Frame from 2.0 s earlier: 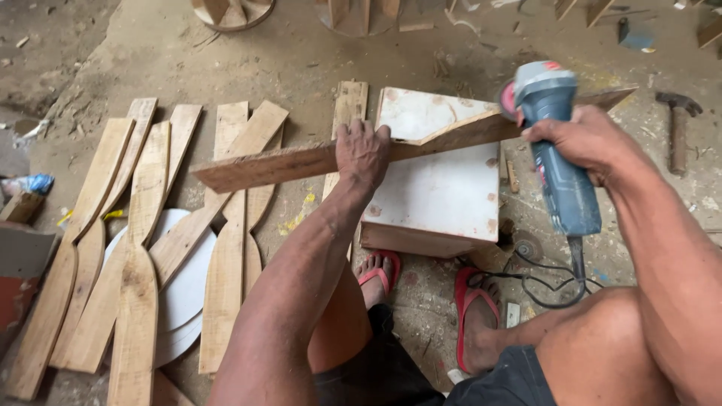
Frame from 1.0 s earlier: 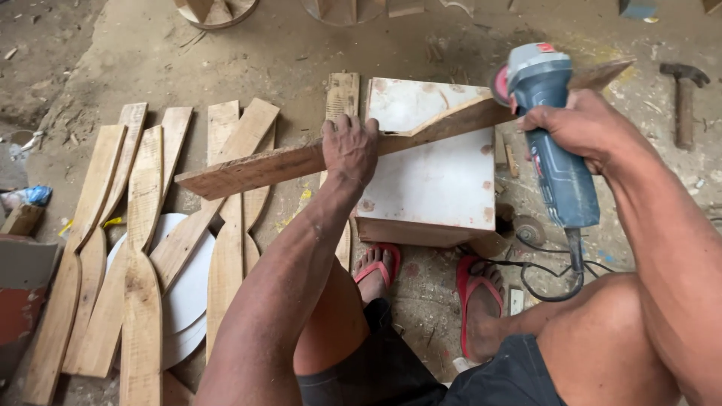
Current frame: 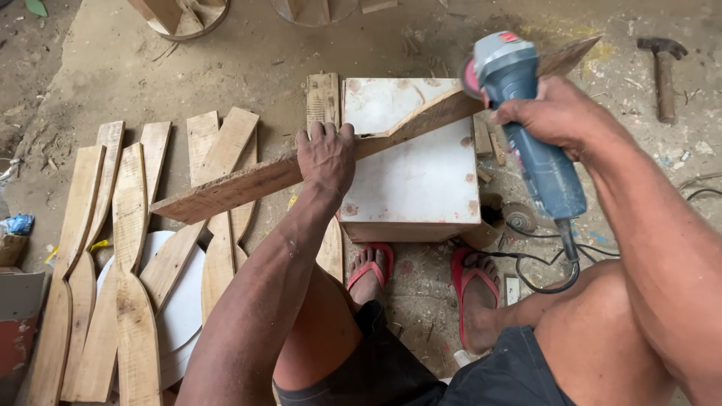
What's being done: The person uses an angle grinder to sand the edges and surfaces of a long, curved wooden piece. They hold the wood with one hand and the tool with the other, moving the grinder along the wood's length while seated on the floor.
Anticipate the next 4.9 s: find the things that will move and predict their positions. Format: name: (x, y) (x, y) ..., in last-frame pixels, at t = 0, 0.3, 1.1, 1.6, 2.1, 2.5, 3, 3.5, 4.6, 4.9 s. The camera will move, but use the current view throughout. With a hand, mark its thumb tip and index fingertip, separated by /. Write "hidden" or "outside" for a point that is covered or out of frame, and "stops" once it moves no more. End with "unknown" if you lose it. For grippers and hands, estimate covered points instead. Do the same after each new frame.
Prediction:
blue angle grinder: (530, 126) (573, 106) (676, 56) (645, 70) (563, 102) (523, 118) (619, 70) (650, 68) (517, 123) (511, 116)
left hand: (333, 144)/(341, 144) (335, 146)/(339, 143) (333, 154)/(338, 142) (338, 150)/(342, 144) (335, 147)/(341, 145) (341, 149)/(344, 147) (336, 149)/(342, 144) (341, 146)/(346, 143) (349, 142)/(351, 148) (350, 140)/(354, 147)
right hand: (497, 121)/(507, 110) (543, 95)/(556, 88) (646, 41)/(672, 32) (613, 60)/(628, 49) (534, 93)/(547, 86) (498, 112)/(510, 104) (592, 60)/(605, 55) (629, 49)/(664, 44) (484, 120)/(490, 108) (475, 111)/(487, 103)

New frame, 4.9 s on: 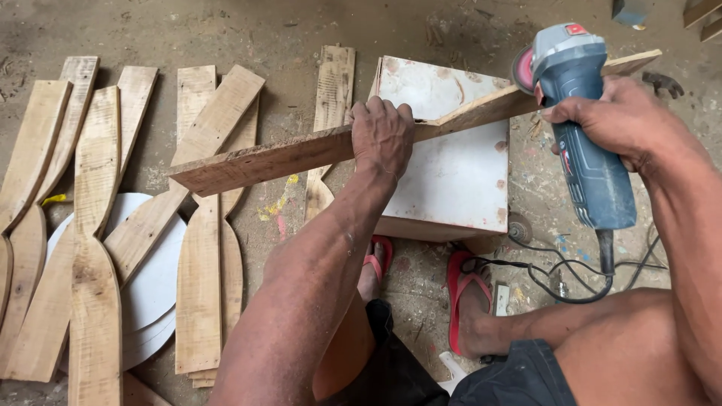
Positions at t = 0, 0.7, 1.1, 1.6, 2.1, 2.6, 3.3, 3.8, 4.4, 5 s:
blue angle grinder: (584, 127) (574, 135) (525, 153) (510, 161) (499, 154) (530, 144) (539, 145) (522, 159) (564, 142) (596, 132)
right hand: (547, 116)/(558, 110) (538, 128)/(545, 117) (488, 151)/(519, 148) (476, 164)/(502, 159) (463, 158)/(494, 158) (487, 147)/(509, 147) (499, 144)/(520, 148) (482, 158)/(505, 133) (525, 135)/(533, 126) (562, 115)/(572, 113)

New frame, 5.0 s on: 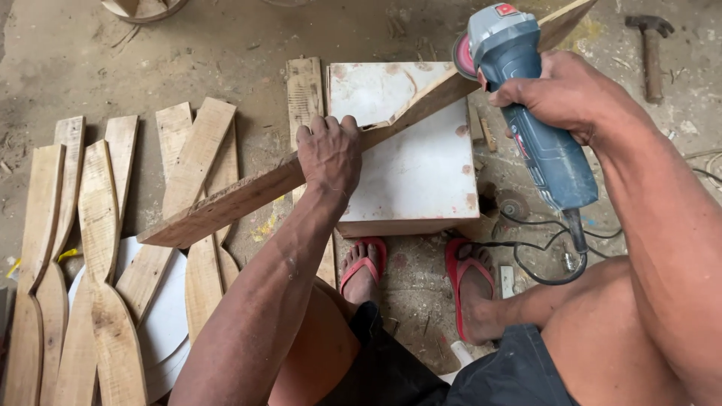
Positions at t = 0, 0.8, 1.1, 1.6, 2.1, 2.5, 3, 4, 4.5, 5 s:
blue angle grinder: (532, 108) (527, 111) (564, 85) (573, 104) (501, 114) (476, 129) (476, 124) (451, 145) (530, 98) (681, 89)
left hand: (337, 143)/(341, 144) (337, 141)/(340, 142) (328, 147)/(334, 135) (336, 131)/(329, 121) (335, 132)/(338, 130) (342, 134)/(343, 133) (336, 121)/(342, 131) (347, 136)/(348, 138) (339, 134)/(345, 126) (349, 142)/(340, 102)
right hand: (494, 98)/(507, 93) (492, 106)/(498, 93) (533, 67)/(546, 61) (540, 94)/(547, 76) (463, 117)/(484, 97) (434, 135)/(465, 107) (433, 132)/(473, 101) (410, 154)/(440, 137) (483, 83)/(505, 61) (693, 20)/(674, 29)

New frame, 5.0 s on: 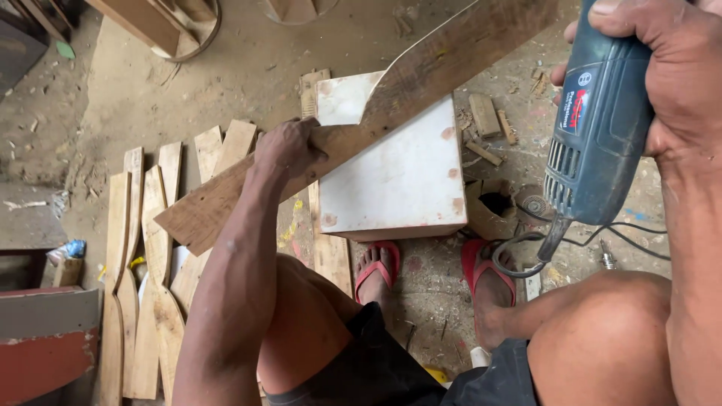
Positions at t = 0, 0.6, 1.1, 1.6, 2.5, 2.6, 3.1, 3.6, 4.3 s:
long curved wooden plank: (354, 138) (357, 146) (358, 148) (360, 152) stops
blue angle grinder: (607, 90) (529, 108) (486, 119) (546, 83) (459, 139) (475, 128) (587, 63) (628, 36) (518, 115)
left hand: (327, 159)/(318, 122) (317, 158)/(319, 142) (321, 164)/(325, 154) (324, 165)/(322, 153) (328, 152)/(328, 147) (326, 152)/(328, 147) (318, 160)/(323, 153) (316, 158)/(325, 148) (323, 155)/(329, 148)
right hand: (600, 16)/(592, 25) (487, 99)/(507, 75) (451, 117)/(471, 101) (503, 88)/(542, 66) (431, 153)/(442, 104) (453, 136)/(463, 104) (563, 50)/(576, 33) (606, 17)/(622, 13) (486, 111)/(502, 83)

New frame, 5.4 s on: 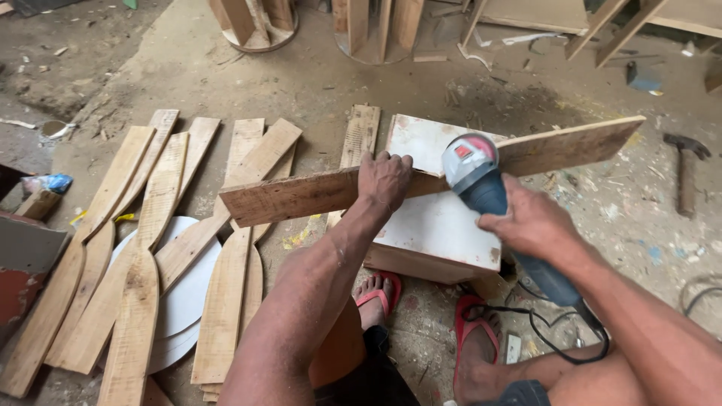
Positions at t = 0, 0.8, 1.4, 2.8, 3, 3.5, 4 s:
long curved wooden plank: (429, 183) (423, 173) (422, 172) (419, 172) (416, 174) (414, 173) (421, 171)
blue angle grinder: (508, 219) (505, 215) (487, 227) (521, 212) (557, 202) (623, 170) (679, 153)
left hand: (398, 176)/(400, 176) (402, 192)/(397, 182) (408, 191)/(401, 179) (394, 196)/(392, 191) (390, 199)/(389, 191) (392, 189)/(391, 186) (395, 192)/(400, 175)
right hand: (467, 229)/(490, 187) (471, 218)/(493, 194) (458, 224)/(477, 208) (487, 206)/(511, 198) (533, 189)/(554, 182) (608, 153)/(617, 149) (667, 134)/(686, 132)

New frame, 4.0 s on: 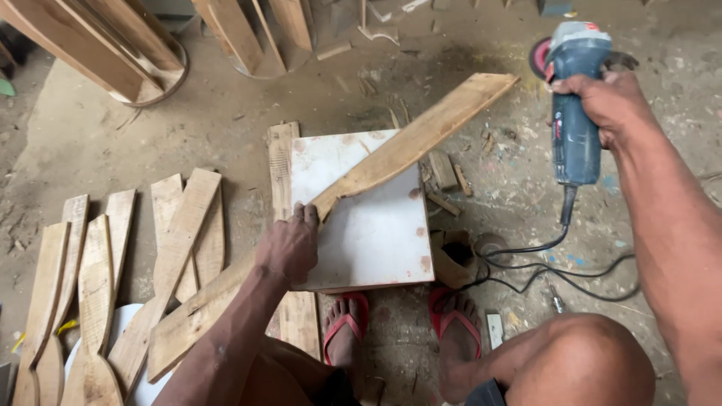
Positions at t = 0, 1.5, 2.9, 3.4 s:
long curved wooden plank: (331, 197) (336, 194) (280, 104) (24, 92)
blue angle grinder: (576, 104) (385, 237) (662, 194) (669, 191)
left hand: (308, 230)/(310, 209) (324, 233)/(315, 220) (283, 122)/(255, 133) (20, 84)/(8, 104)
right hand: (557, 88)/(578, 77) (360, 230)/(382, 215) (695, 165)/(659, 152) (703, 164)/(677, 143)

